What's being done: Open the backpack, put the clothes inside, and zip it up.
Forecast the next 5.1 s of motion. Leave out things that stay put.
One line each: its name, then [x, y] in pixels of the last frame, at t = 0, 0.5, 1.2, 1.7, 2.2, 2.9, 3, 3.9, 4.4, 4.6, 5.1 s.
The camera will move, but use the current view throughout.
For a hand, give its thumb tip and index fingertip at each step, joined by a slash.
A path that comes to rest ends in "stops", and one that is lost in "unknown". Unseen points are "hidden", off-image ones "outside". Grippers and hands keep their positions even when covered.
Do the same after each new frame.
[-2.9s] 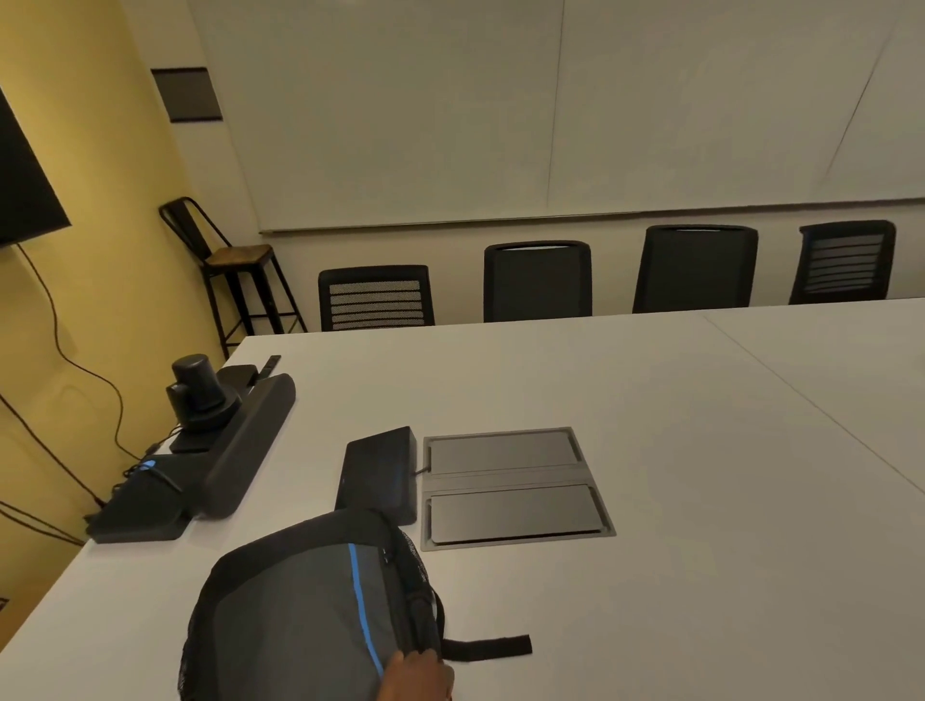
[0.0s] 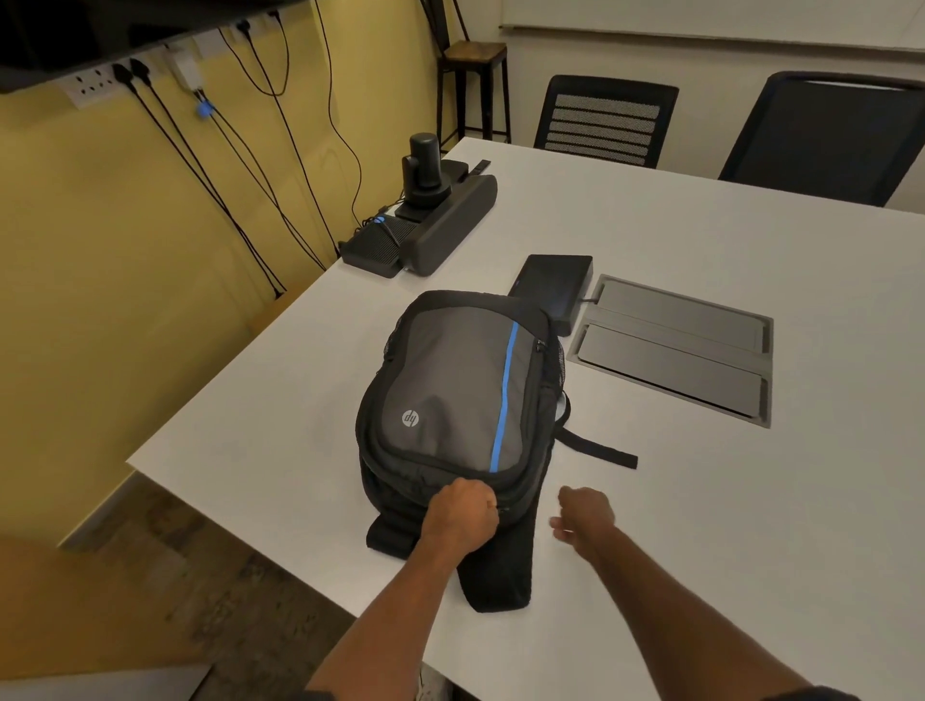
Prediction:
black HP backpack with blue stripe: hidden [462, 407] [480, 412] [481, 409] [491, 410] [492, 413] [491, 413] [491, 415] [485, 417] [488, 420] [484, 429]

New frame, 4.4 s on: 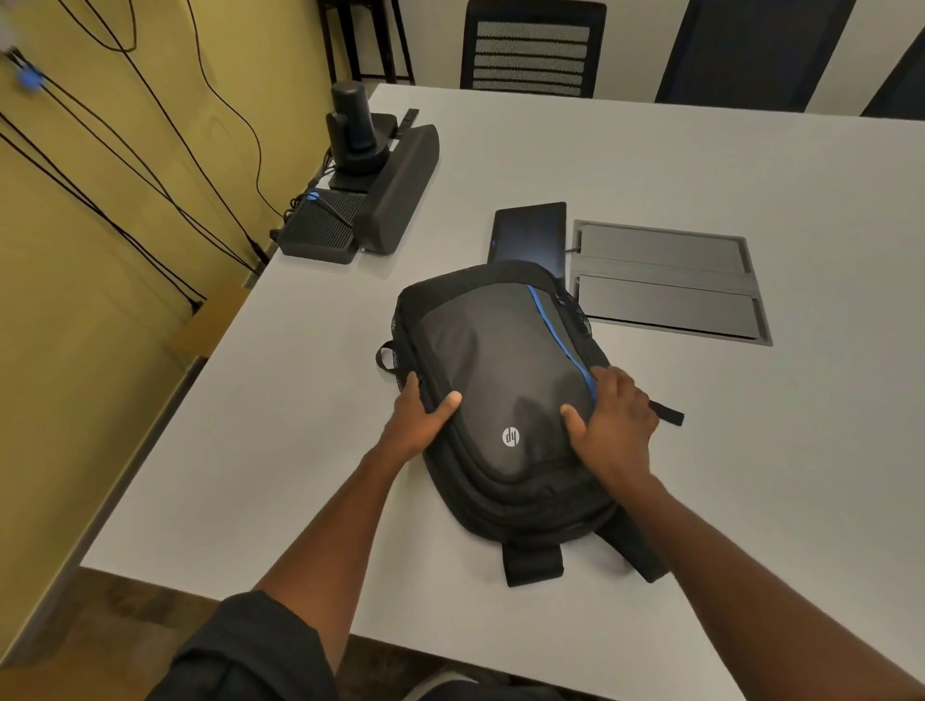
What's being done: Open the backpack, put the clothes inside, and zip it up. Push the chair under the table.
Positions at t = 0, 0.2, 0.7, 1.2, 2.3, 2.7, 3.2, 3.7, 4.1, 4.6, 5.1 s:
black HP backpack with blue stripe: [506, 399] [506, 400] [504, 410] [502, 399] [495, 382] stops
left hand: [459, 391]/[414, 374] [467, 396]/[419, 374] [456, 390]/[423, 351] [511, 383]/[494, 334] [473, 392]/[452, 361] [483, 532]/[461, 502] outside outside unknown
right hand: [565, 408]/[596, 377] [560, 412]/[607, 383] [544, 443]/[591, 423] [521, 405]/[551, 359] [532, 387]/[545, 328] [547, 488]/[539, 407] outside outside unknown

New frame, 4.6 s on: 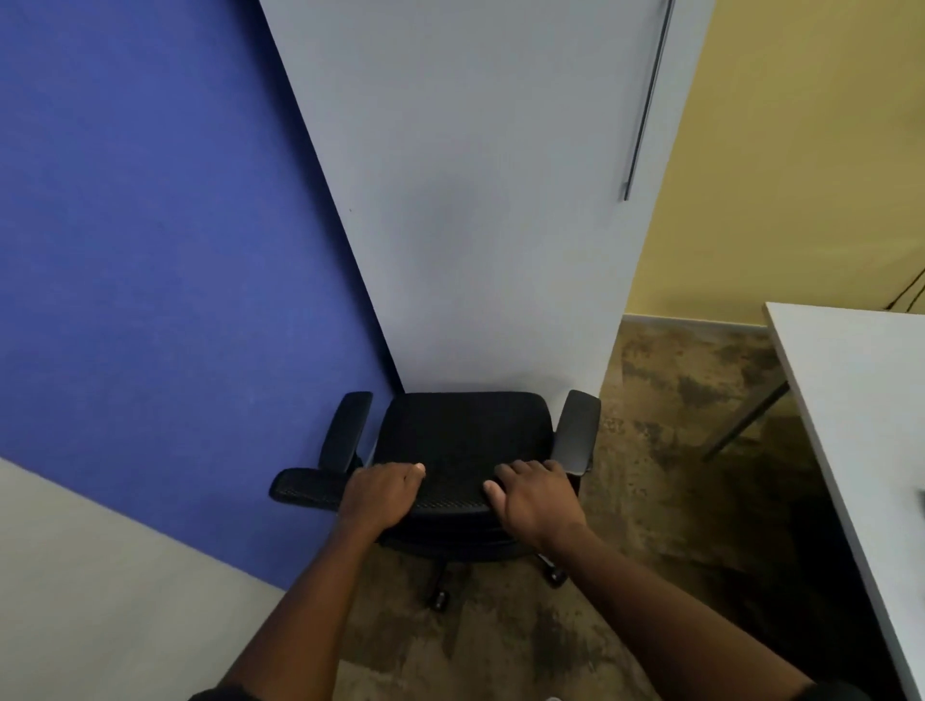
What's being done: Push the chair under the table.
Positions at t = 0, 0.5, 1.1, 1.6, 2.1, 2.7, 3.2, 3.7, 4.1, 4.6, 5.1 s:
black wheeled office chair with armrests: [460, 474] [452, 475] [445, 486] [448, 519] [475, 567] [549, 649] outside outside outside outside outside
left hand: [419, 464]/[417, 486] [367, 467]/[369, 484] [331, 480]/[315, 517] [321, 524]/[315, 551] [348, 610]/[330, 644] outside outside outside outside outside outside
right hand: [489, 479]/[502, 482] [484, 469]/[502, 482] [479, 499]/[495, 518] [486, 571]/[497, 601] outside outside outside outside outside outside outside

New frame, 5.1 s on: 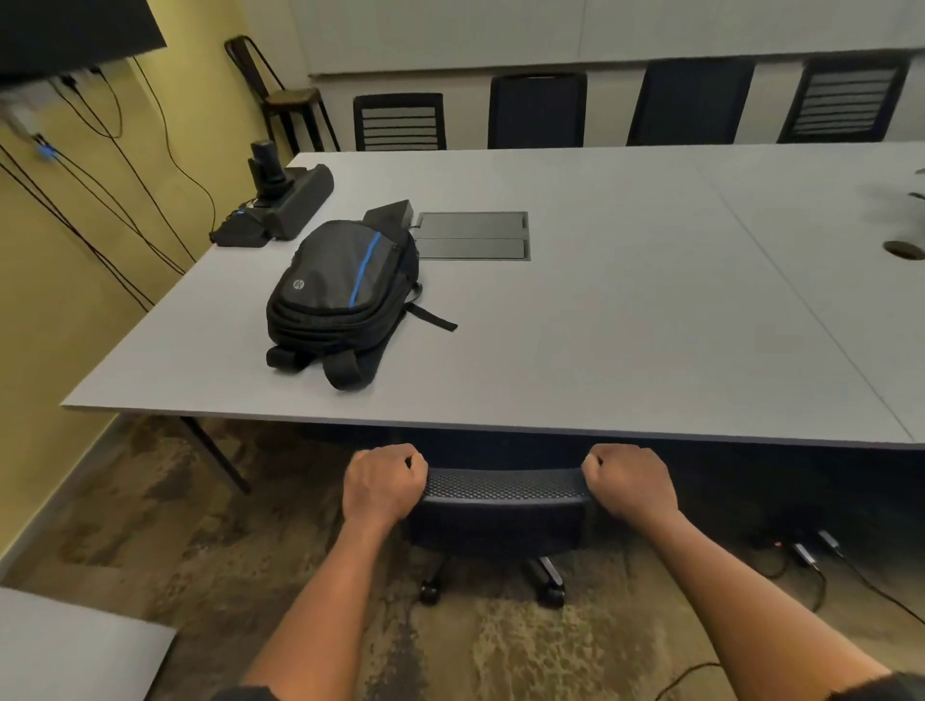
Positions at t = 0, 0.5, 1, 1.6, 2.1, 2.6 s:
black wheeled office chair with armrests: [499, 499] [503, 472] [508, 450] [506, 450] [512, 447] [505, 446]
left hand: [415, 448]/[411, 474] [424, 417]/[419, 443] [432, 400]/[431, 422] [433, 401]/[431, 420] [448, 400]/[441, 423] [487, 408]/[476, 437]
right hand: [597, 457]/[605, 483] [595, 430]/[602, 455] [596, 413]/[603, 438] [590, 412]/[597, 436] [572, 404]/[586, 428] [524, 411]/[537, 431]

